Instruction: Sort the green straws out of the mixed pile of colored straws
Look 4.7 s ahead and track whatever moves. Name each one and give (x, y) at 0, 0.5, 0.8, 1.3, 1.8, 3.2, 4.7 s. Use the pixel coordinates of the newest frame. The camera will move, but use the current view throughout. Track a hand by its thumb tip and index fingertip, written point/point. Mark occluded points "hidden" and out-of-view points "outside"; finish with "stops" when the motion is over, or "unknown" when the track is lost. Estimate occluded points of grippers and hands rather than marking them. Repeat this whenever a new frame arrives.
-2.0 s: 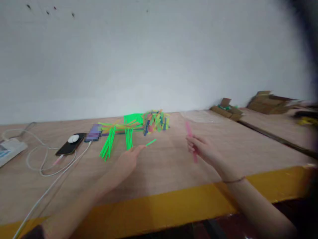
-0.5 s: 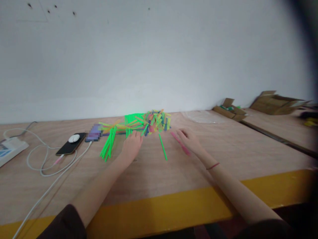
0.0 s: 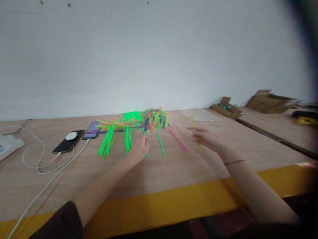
green plastic stick: (146, 143) (159, 146) (159, 146) (159, 146) (159, 146) hidden hidden
orange-yellow propeller blade: (196, 134) (182, 138) hidden hidden hidden hidden hidden
green plastic stick: hidden hidden hidden (124, 138) (163, 139) (159, 149) (159, 149)
yellow propeller blade: hidden hidden hidden hidden (175, 136) (184, 138) (184, 138)
left hand: (145, 141)/(148, 141) (145, 134)/(145, 136) (126, 133)/(122, 134) (128, 135)/(125, 137) (158, 142)/(158, 141) (134, 140)/(136, 140) (129, 136)/(127, 138)
right hand: (191, 130)/(188, 129) (178, 135)/(178, 138) (177, 135)/(177, 137) (178, 136)/(177, 138) (167, 133)/(171, 138) (140, 123)/(141, 131) (154, 122)/(151, 128)

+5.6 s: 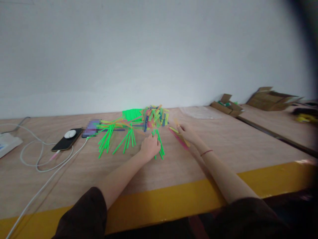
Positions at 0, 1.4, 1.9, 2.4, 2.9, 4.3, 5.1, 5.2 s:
green plastic stick: hidden (151, 137) (155, 143) (155, 143) hidden hidden hidden hidden
orange propeller blade: hidden (189, 127) (180, 135) (179, 135) hidden hidden hidden hidden
green plastic stick: hidden hidden hidden (131, 129) (161, 135) (156, 143) hidden hidden
pink propeller blade: hidden hidden hidden (133, 119) (176, 130) (177, 135) hidden hidden
green plastic stick: hidden hidden hidden hidden hidden (141, 128) (154, 143) (153, 145)
yellow-green propeller blade: hidden hidden hidden hidden hidden (147, 120) (180, 132) (180, 133)
left hand: (159, 141)/(158, 139) (150, 140)/(152, 138) (136, 118)/(134, 121) (132, 129)/(130, 130) (153, 140)/(153, 137) (137, 133)/(139, 132) (159, 139)/(156, 138) (154, 137)/(150, 135)
right hand: (177, 127)/(176, 131) (184, 126)/(183, 126) (178, 127)/(177, 130) (173, 129)/(174, 132) (172, 126)/(175, 130) (174, 123)/(173, 130) (178, 129)/(180, 136) (178, 129)/(179, 135)

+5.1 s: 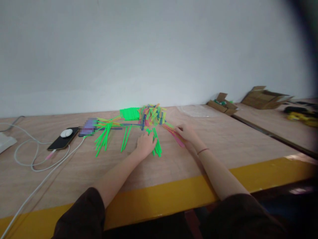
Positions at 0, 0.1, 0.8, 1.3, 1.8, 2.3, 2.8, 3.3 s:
green plastic stick: (128, 137) (128, 137) (160, 134) (151, 138) hidden hidden hidden hidden
blue propeller blade: (131, 125) (131, 125) (174, 130) (182, 128) (176, 131) (176, 132) (177, 133) (178, 135)
green plastic stick: (124, 139) (124, 139) (124, 139) (124, 139) (124, 139) (124, 138) (150, 134) (147, 135)
green propeller blade: hidden hidden (128, 126) (128, 126) (128, 126) (128, 126) (161, 133) (178, 130)
left hand: (156, 137)/(153, 136) (151, 135)/(148, 134) (155, 139)/(155, 137) (153, 139)/(153, 139) (166, 154)/(161, 141) (134, 135)/(129, 132) (139, 139)/(141, 139) (149, 139)/(149, 139)
right hand: (175, 128)/(177, 134) (175, 128)/(176, 133) (163, 127)/(163, 131) (180, 127)/(178, 124) (170, 130)/(174, 127) (171, 132)/(171, 129) (158, 126)/(158, 133) (179, 126)/(178, 130)

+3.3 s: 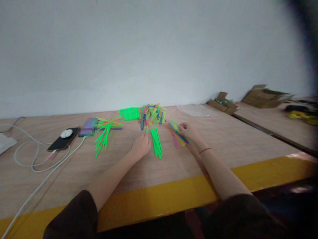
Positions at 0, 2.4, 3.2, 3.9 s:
green plastic stick: hidden hidden (142, 144) (150, 137)
orange propeller blade: hidden hidden (137, 120) (160, 127)
left hand: (149, 138)/(149, 138) (113, 139)/(111, 132) (119, 139)/(115, 130) (142, 142)/(149, 138)
right hand: (179, 126)/(178, 129) (109, 131)/(114, 135) (139, 129)/(141, 136) (156, 126)/(157, 133)

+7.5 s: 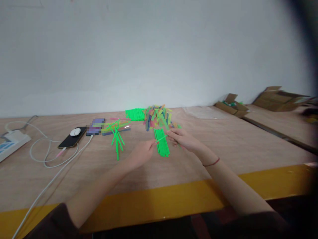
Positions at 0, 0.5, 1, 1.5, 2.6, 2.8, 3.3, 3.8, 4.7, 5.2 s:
green propeller blade: (169, 131) (181, 131) (179, 132) (181, 134) (181, 134) (181, 134) hidden hidden hidden hidden
pink propeller blade: (118, 119) (118, 119) (118, 119) (146, 119) (201, 119) (193, 129) (189, 131) (185, 132) (185, 132) hidden
yellow propeller blade: hidden hidden hidden hidden hidden hidden hidden hidden (113, 117) (167, 131)
green plastic stick: hidden hidden hidden hidden hidden hidden hidden hidden (116, 131) (155, 132)
left hand: (157, 143)/(159, 147) (163, 138)/(162, 136) (121, 104)/(121, 111) unknown
right hand: (166, 131)/(173, 138) (180, 129)/(180, 127) (178, 129)/(178, 127) (178, 125)/(178, 126) (194, 118)/(193, 124) (190, 125)/(191, 129) (169, 135)/(171, 137) (163, 135)/(164, 136) (161, 132)/(161, 135) (159, 127)/(161, 132)

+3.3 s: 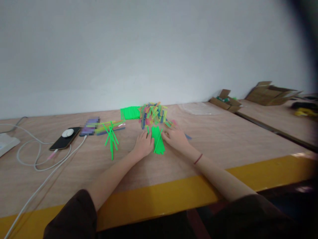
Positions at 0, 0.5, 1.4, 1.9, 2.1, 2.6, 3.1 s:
yellow propeller blade: hidden hidden (107, 117) (161, 129) (179, 117) (177, 132) (177, 133)
green plastic stick: hidden hidden (111, 130) (150, 130) (145, 133) (152, 143) (147, 142)
left hand: (154, 138)/(153, 132) (134, 120)/(137, 120) (113, 128)/(111, 126) (143, 136)/(147, 130) (141, 138)/(145, 133) (158, 136)/(157, 132) (113, 130)/(107, 136)
right hand: (164, 132)/(167, 135) (158, 133)/(159, 134) (156, 130)/(156, 133) (153, 125)/(155, 130) (174, 118)/(177, 122) (177, 127)/(177, 129) (174, 125)/(174, 130)

